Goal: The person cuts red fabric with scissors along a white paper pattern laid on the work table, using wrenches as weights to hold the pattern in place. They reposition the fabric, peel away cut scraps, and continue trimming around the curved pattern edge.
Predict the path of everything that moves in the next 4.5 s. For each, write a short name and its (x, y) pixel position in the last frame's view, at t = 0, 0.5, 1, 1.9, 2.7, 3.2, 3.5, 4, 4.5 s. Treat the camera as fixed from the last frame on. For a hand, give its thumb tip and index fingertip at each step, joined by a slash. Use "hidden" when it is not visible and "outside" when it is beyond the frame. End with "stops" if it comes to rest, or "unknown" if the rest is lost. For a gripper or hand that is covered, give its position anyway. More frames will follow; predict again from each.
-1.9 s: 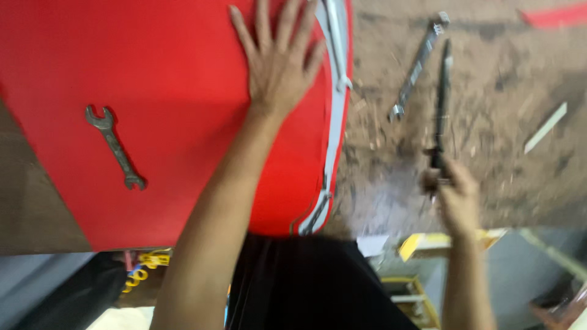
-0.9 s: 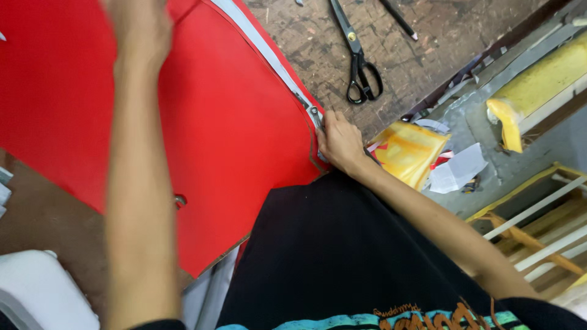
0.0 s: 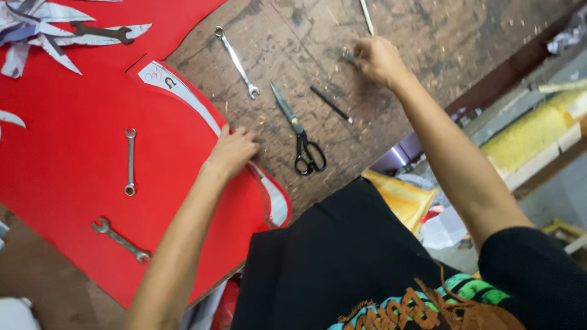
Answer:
curved white paper pattern marked FRC: (209, 117) (258, 177) (217, 152) (155, 211) (169, 231) stops
curved red fabric strip: (216, 112) (252, 139) (207, 153) (219, 180) stops
white marking pencil: (367, 16) (367, 16) (367, 16) (368, 3) (280, 156) (279, 150) (285, 158) (291, 157) (320, 124)
left hand: (249, 152)/(252, 152) (214, 121)/(177, 87) (181, 142)/(154, 137) (171, 200)/(140, 189) (286, 173)/(254, 136) stops
right hand: (355, 56)/(353, 46) (280, 172)/(255, 158) (320, 172)/(312, 171) outside (281, 154)/(276, 153) (278, 150)/(274, 151) (285, 154)/(281, 154) (291, 153)/(287, 153) (319, 121)/(315, 123)

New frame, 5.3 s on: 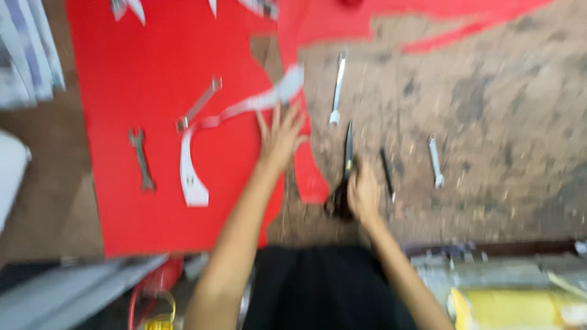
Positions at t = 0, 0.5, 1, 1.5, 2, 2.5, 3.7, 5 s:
curved white paper pattern marked FRC: (206, 122) (206, 122) (227, 145) (250, 176) (215, 192) (172, 184) (427, 167) (581, 134)
curved red fabric strip: (305, 147) (324, 158) hidden hidden hidden hidden hidden hidden
white marking pencil: (356, 165) (340, 153) hidden hidden hidden hidden hidden (581, 179)
left hand: (304, 142)/(302, 115) (314, 151)/(306, 133) (228, 141)/(182, 135) (238, 155)/(225, 140) (209, 164)/(188, 149) (185, 167)/(184, 149) (411, 178)/(404, 146) (571, 133)/(576, 110)
right hand: (355, 172)/(359, 153) (327, 154)/(323, 142) unknown

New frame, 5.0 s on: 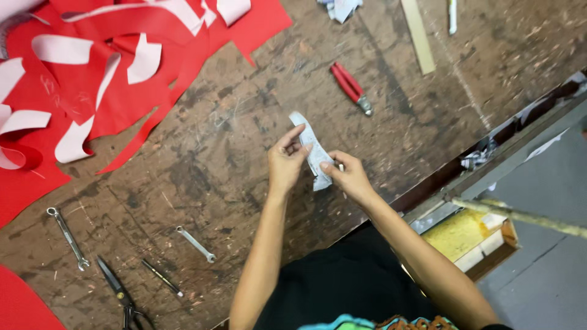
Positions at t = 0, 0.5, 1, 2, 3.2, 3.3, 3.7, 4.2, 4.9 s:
black-handled scissors: (122, 296) (122, 296) (122, 296) (122, 296) (122, 296) (122, 296) (122, 296) (139, 275) outside
curved white paper pattern marked FRC: (313, 151) (321, 131) (328, 72) (326, 12) hidden hidden hidden hidden hidden
small silver wrench: (195, 244) (195, 244) (195, 244) (195, 244) (167, 267) (167, 262) (177, 246) (177, 136) (187, 141)
black pencil: (162, 278) (162, 278) (162, 278) (162, 278) (165, 270) (168, 264) (179, 241) (182, 129) hidden
white marking pencil: (341, 183) (368, 75) hidden hidden hidden hidden hidden hidden hidden
left hand: (309, 152)/(302, 132) (322, 133)/(298, 110) (328, 72)/(303, 51) (301, 56)/(293, 45) (179, 266)/(158, 261) (188, 259)/(164, 257) (193, 247)/(192, 237) (153, 268)/(134, 270) outside
right hand: (323, 168)/(322, 167) (351, 75)/(349, 68) outside (319, 2)/outside (191, 262)/(178, 243) (188, 259)/(182, 241) (194, 243)/(200, 235) (205, 132)/(196, 114) (149, 259)/(137, 248)

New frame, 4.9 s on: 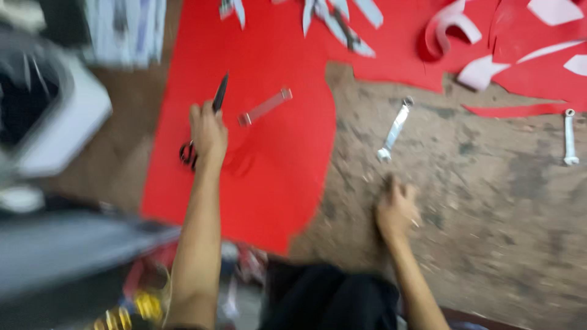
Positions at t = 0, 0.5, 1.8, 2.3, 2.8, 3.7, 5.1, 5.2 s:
black-handled scissors: (207, 121) (192, 89) stops
long narrow newspaper pattern strip: hidden hidden outside (317, 126) (295, 156) (313, 159) (304, 198) (304, 198)
left hand: (220, 110)/(212, 103) (259, 121)/(251, 91) outside (291, 147)/(297, 141) (273, 181)/(277, 181) (266, 211)/(267, 214) unknown
right hand: (387, 188)/(391, 172) (347, 194)/(358, 180) (398, 183)/(418, 172) (414, 171)/(431, 161) (374, 165)/(389, 161) (309, 163)/(325, 150) (294, 217)/(313, 201) (294, 220)/(313, 203)

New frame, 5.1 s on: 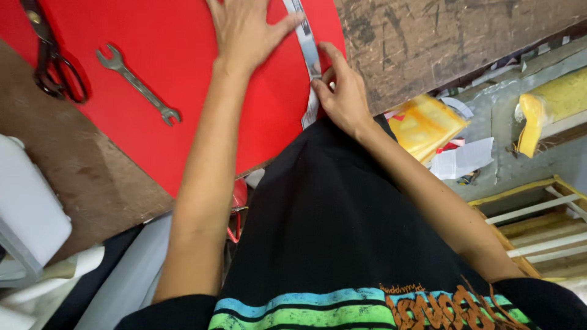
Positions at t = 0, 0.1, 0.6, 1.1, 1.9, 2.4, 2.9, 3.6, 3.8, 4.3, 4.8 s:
long narrow newspaper pattern strip: (309, 50) (310, 52) (313, 59) (316, 65) (311, 24) (313, 37) (314, 49) outside outside (306, 52) (312, 40)
right hand: (316, 83)/(323, 43) (318, 86)/(326, 46) (352, 82)/(357, 60) (331, 106)/(332, 71) (325, 110)/(324, 78) (350, 83)/(354, 56) (324, 103)/(321, 70) (298, 41)/outside (302, 43)/(304, 3) (325, 118)/(324, 84) (326, 119)/(325, 86)

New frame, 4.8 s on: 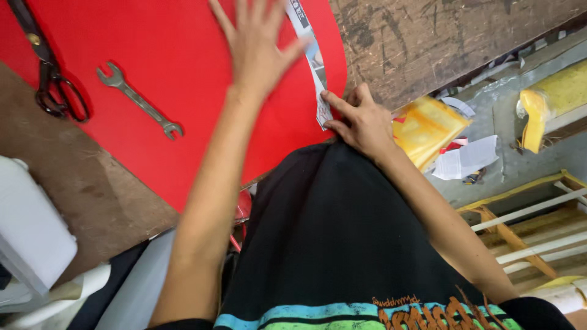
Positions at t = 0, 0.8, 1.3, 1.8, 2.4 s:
long narrow newspaper pattern strip: (312, 50) (292, 8) outside stops

